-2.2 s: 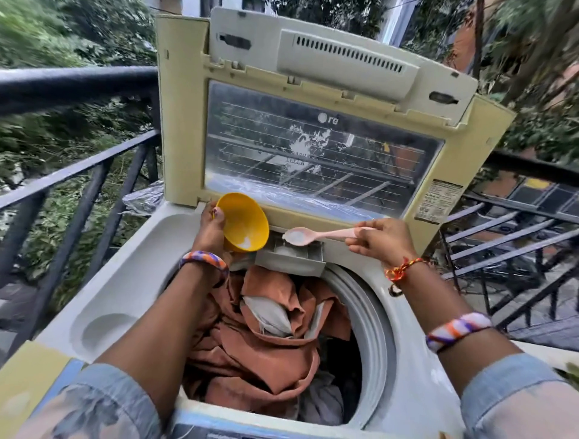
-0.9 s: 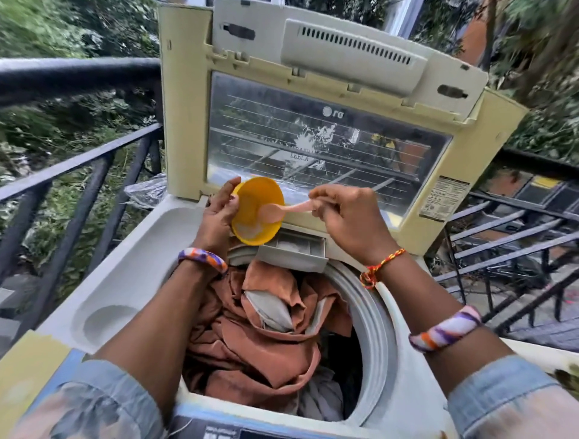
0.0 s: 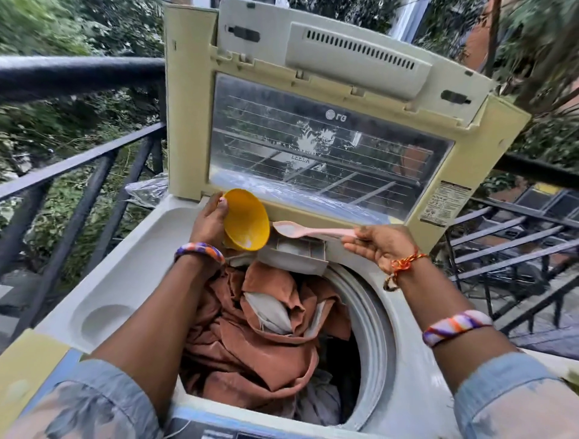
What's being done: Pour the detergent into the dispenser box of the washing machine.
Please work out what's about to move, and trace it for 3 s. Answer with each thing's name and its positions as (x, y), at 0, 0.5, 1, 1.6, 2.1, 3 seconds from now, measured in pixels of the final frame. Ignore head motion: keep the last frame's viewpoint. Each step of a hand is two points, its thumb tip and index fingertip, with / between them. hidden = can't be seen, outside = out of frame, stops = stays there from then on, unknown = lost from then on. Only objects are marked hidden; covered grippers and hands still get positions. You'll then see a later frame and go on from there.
yellow bowl: (244, 220) (249, 221) (247, 223) (251, 227) (248, 229) (300, 248)
pink plastic spoon: (315, 231) (314, 235) (303, 246) (308, 250) (316, 247) (342, 244)
left hand: (224, 199)/(223, 191) (225, 199)/(228, 192) (222, 201)/(226, 194) (226, 206)/(230, 199) (220, 206)/(223, 196) (273, 215)/(280, 238)
right hand: (355, 235)/(350, 233) (339, 231)/(329, 226) (325, 258)/(312, 248) (329, 259)/(319, 248) (334, 259)/(324, 245) (397, 229)/(402, 234)

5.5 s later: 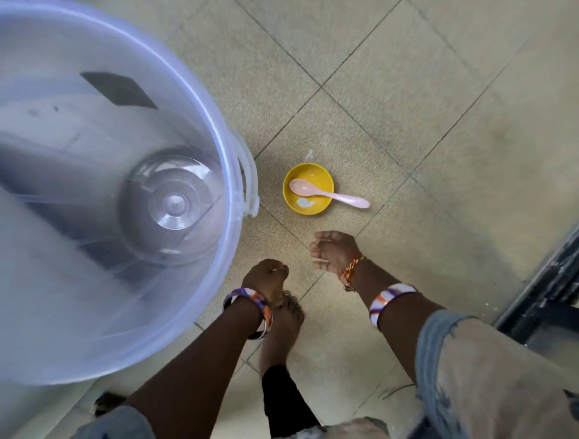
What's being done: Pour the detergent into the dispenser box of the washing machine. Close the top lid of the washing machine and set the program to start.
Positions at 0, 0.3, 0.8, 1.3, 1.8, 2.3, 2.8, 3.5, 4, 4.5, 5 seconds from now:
left hand: (282, 270)/(282, 268) (288, 297)/(286, 295) unknown
right hand: (317, 248)/(312, 240) (314, 281)/(298, 275) unknown

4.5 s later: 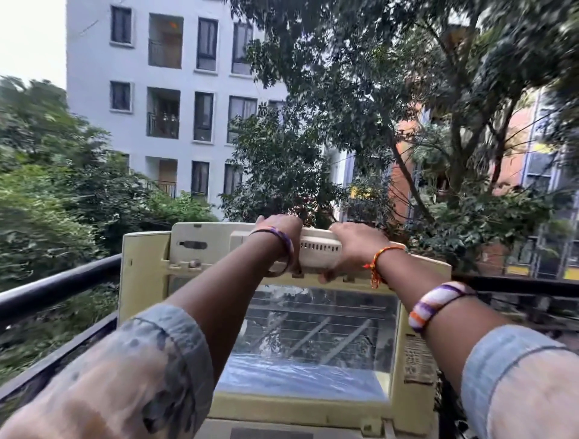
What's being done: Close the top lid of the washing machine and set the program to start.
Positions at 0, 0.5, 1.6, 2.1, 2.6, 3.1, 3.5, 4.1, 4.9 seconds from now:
washing machine lid with window: (288, 330) (290, 327) outside outside stops
left hand: (299, 274)/(297, 238) (301, 274)/(304, 232) outside outside outside outside outside outside outside
right hand: (318, 284)/(330, 243) (323, 292)/(341, 242) outside outside outside outside outside outside unknown

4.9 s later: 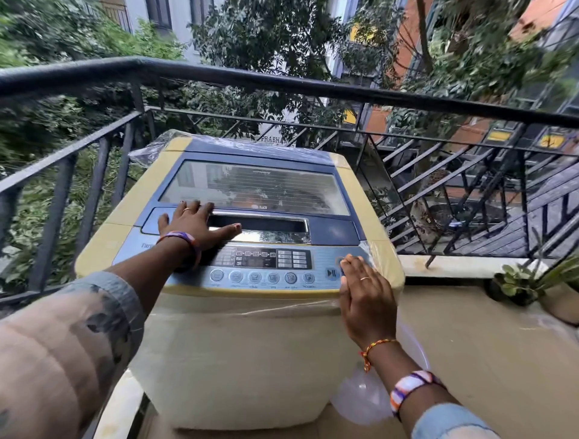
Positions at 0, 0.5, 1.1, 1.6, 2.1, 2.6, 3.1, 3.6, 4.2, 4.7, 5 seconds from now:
left hand: (240, 227)/(213, 202) (217, 225)/(203, 203) (215, 219)/(201, 196) (217, 218)/(202, 196) (214, 221)/(199, 199) (216, 222)/(201, 200) (217, 220)/(201, 197) (214, 220)/(198, 198) (217, 227)/(201, 206) (217, 219)/(201, 197) (216, 220)/(200, 200)
right hand: (348, 270)/(342, 262) (348, 272)/(340, 266) (335, 287)/(334, 266) (335, 285)/(335, 264) (330, 292)/(344, 264) (330, 277)/(343, 267) (333, 284)/(345, 263) (329, 293)/(330, 266) (330, 301)/(333, 273) (333, 297)/(336, 266) (331, 297)/(336, 266)

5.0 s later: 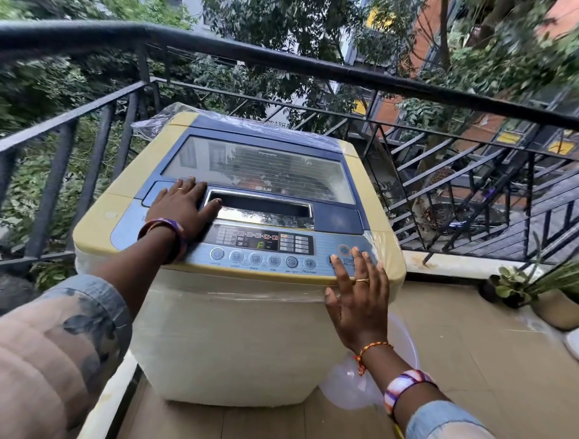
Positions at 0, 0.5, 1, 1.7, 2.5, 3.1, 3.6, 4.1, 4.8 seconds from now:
left hand: (218, 198)/(203, 177) (219, 199)/(204, 176) (225, 197)/(209, 175) (216, 199)/(201, 177) (231, 196)/(259, 198) (233, 201)/(257, 204) stops
right hand: (330, 283)/(337, 253) (331, 283)/(337, 253) (240, 274)/(244, 253) (234, 271)/(233, 255) (271, 204)/(251, 204) (269, 206)/(249, 208) stops

